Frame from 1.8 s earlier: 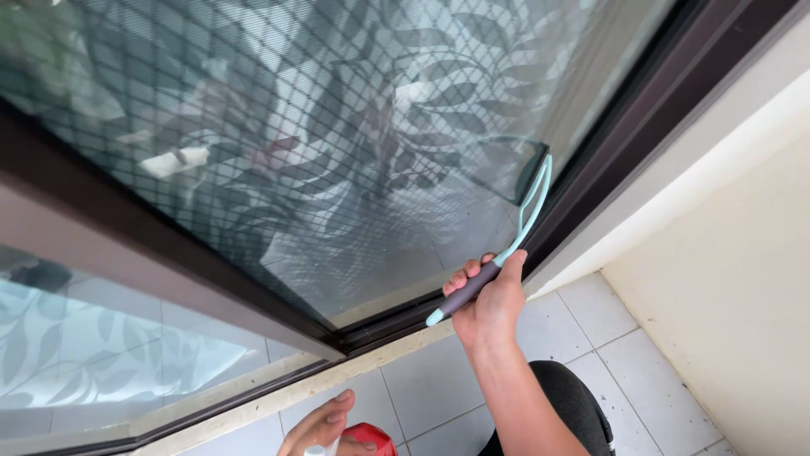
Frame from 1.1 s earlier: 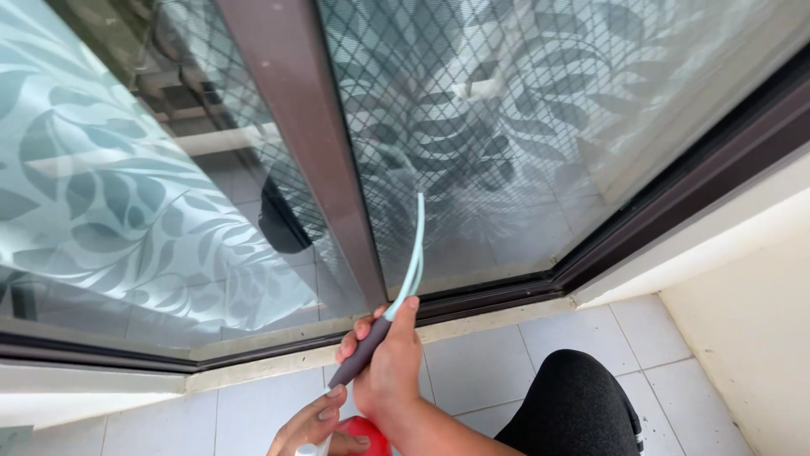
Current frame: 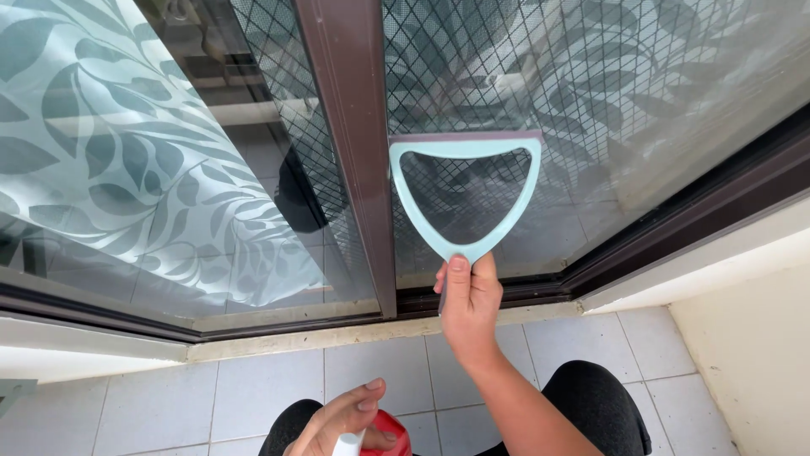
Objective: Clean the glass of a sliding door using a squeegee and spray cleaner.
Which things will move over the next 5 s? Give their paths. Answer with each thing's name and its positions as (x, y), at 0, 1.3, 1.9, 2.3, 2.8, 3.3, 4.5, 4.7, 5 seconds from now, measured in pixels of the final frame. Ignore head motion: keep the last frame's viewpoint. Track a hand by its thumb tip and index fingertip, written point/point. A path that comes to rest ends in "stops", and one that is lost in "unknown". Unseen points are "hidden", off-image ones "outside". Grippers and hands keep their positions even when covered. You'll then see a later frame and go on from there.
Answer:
light blue squeegee: (463, 244) (448, 277) (466, 265) (518, 267) (591, 275) (670, 282) (585, 283) (570, 289) (568, 287)
red spray bottle with white nozzle: (376, 437) (401, 432) (443, 417) (453, 419) (458, 421) (451, 423) (442, 428) (440, 426) (432, 424)
left hand: (359, 432)/(365, 398) (391, 423)/(394, 384) (450, 405)/(445, 374) (455, 412)/(455, 380) (442, 397)/(456, 384) (425, 401)/(443, 385) (428, 439)/(438, 403) (419, 436)/(433, 403) (416, 433)/(426, 397)
right hand: (460, 257)/(447, 256) (453, 291)/(469, 283) (473, 277)/(490, 272) (523, 280)/(540, 277) (593, 287)/(613, 287) (667, 299)/(690, 310) (594, 282)/(577, 287) (578, 289)/(563, 296) (578, 295)/(559, 298)

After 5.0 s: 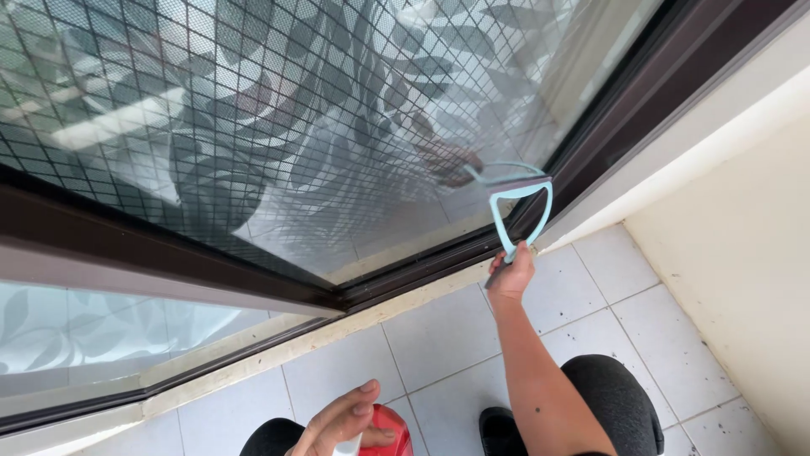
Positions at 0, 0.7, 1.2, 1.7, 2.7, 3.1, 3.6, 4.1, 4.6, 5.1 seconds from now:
light blue squeegee: (516, 238) (544, 229) (533, 231) (431, 273) (348, 332) (367, 285) (383, 305) (398, 313) (373, 303) (375, 294)
red spray bottle with white nozzle: (376, 434) (376, 435) (377, 438) (349, 451) outside outside outside outside outside outside
left hand: (360, 450)/(366, 408) (364, 450)/(366, 407) (356, 443)/(367, 404) outside/(340, 416) outside/(308, 436) outside/(325, 425) outside/(328, 433) outside/(322, 440) outside/(327, 436) outside/(335, 439)
right hand: (527, 243)/(510, 251) (555, 233)/(525, 246) (545, 235)/(509, 247) (440, 277)/(408, 294) (363, 333)/(343, 355) (358, 298)/(360, 300) (377, 312)/(381, 311) (393, 322)/(401, 317) (377, 312)/(392, 309) (379, 301)/(394, 297)

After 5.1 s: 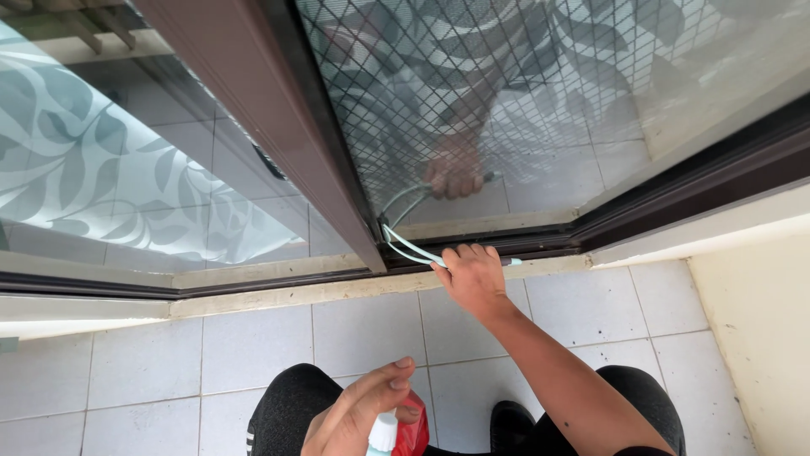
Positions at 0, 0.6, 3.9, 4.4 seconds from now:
light blue squeegee: (433, 258) (526, 254) (550, 258) (465, 272)
red spray bottle with white nozzle: (401, 427) (404, 416) hidden (401, 405)
right hand: (435, 266)/(450, 266) (526, 262)/(541, 261) (548, 260)/(531, 262) (467, 274)/(449, 278)

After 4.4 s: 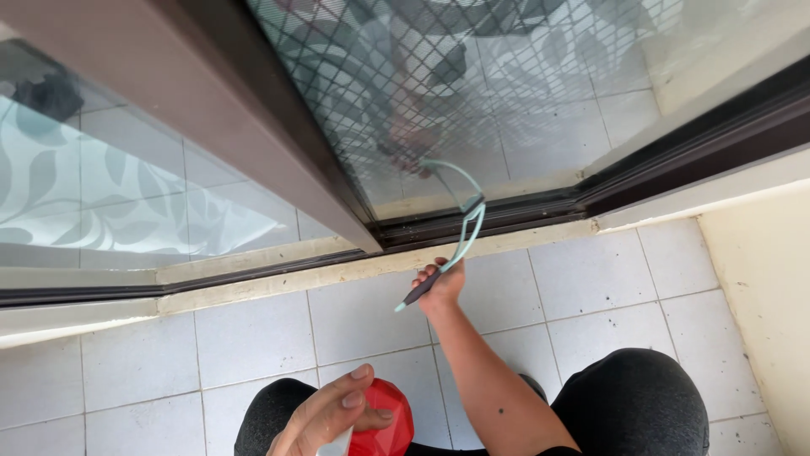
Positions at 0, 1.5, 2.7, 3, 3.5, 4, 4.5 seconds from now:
light blue squeegee: (457, 255) (404, 263) (398, 265) (410, 257) (498, 243) (581, 238) (590, 237)
red spray bottle with white nozzle: (373, 421) outside (354, 447) (356, 449) (377, 439) (400, 428) (394, 424)
left hand: (358, 435)/(358, 388) outside/(325, 412) (350, 454)/(342, 414) outside/(347, 415) (372, 438)/(363, 404) (376, 424)/(386, 392) (366, 423)/(379, 391)
right hand: (459, 256)/(440, 262) (404, 266)/(418, 268) (399, 270)/(412, 270) (415, 263)/(426, 262) (498, 249)/(513, 250) (581, 242)/(594, 241) (583, 248)/(595, 255)

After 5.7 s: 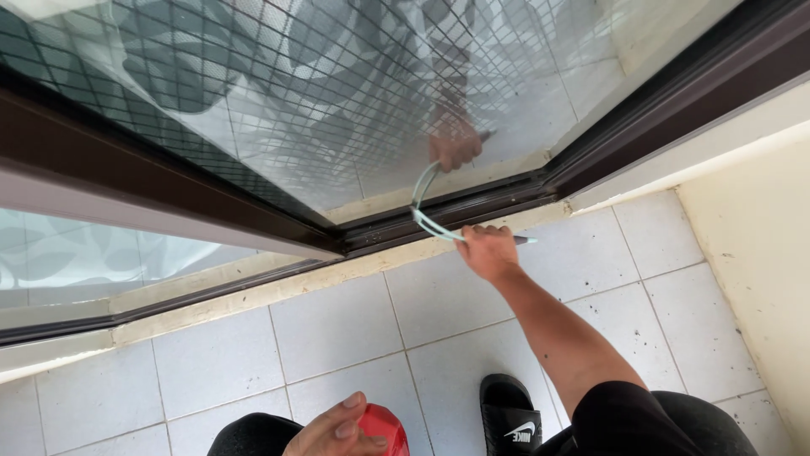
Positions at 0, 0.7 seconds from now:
light blue squeegee: (453, 236) (573, 215)
right hand: (458, 241)/(469, 239) (571, 217)/(584, 226)

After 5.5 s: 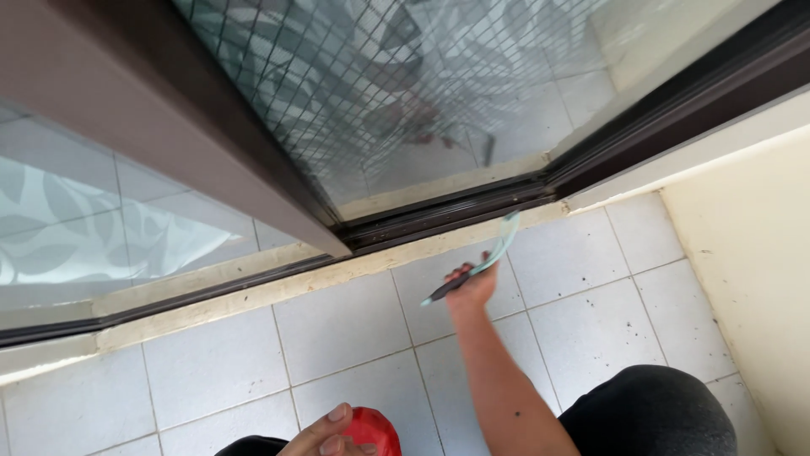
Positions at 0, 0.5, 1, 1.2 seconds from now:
light blue squeegee: (487, 261) (558, 201) (430, 250) (379, 275)
right hand: (493, 257)/(482, 253) (561, 198)/(546, 204) (430, 248)/(419, 249) (383, 273)/(372, 268)

